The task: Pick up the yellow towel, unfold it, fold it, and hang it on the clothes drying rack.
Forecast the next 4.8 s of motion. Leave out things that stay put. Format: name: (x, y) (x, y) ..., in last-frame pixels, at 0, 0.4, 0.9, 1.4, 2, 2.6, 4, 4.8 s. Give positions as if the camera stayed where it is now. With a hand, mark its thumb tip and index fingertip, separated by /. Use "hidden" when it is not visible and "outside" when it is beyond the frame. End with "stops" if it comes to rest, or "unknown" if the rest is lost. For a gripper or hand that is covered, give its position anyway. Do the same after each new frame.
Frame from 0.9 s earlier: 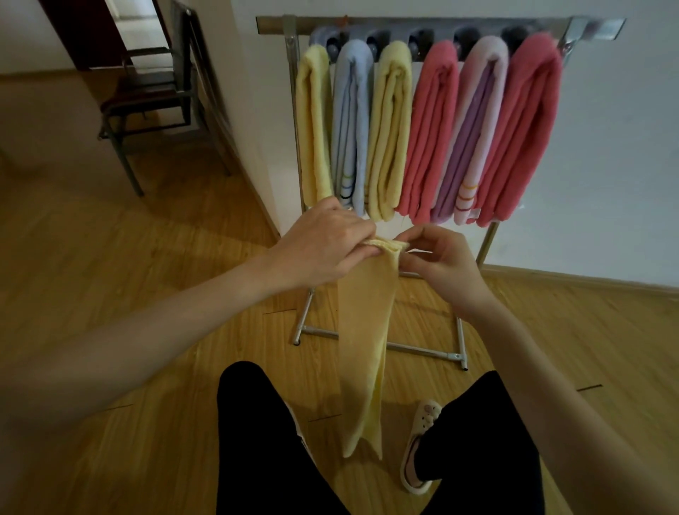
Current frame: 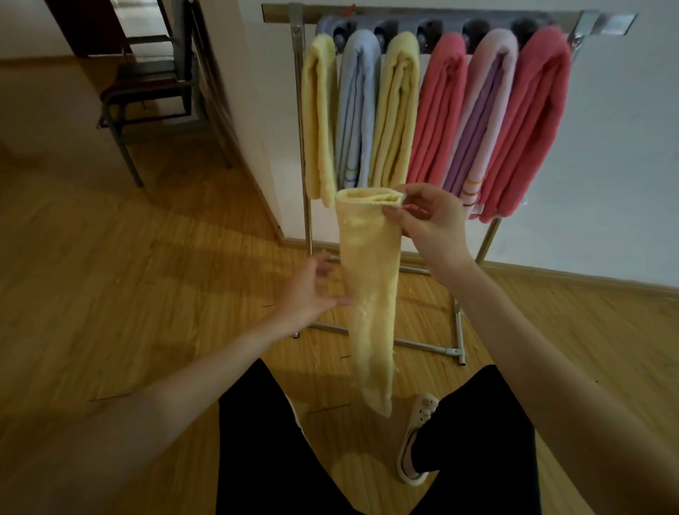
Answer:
yellow towel: (370, 292) (392, 276) (354, 291) (359, 291) (379, 269) (349, 126) (322, 90) (328, 110)
left hand: (357, 302)/(334, 257) (379, 320)/(378, 316) (371, 259)/(375, 262) (400, 262)/(394, 268) (356, 253)/(361, 237) (314, 123)/(337, 102) (302, 69)/(309, 48) (317, 148)/(310, 142)
right hand: (387, 210)/(389, 195) (432, 177)/(437, 167) (429, 310)/(433, 302) (402, 276)/(377, 259) (427, 249)/(426, 257) (394, 122)/(366, 129) (334, 108)/(333, 83) (346, 110)/(332, 81)

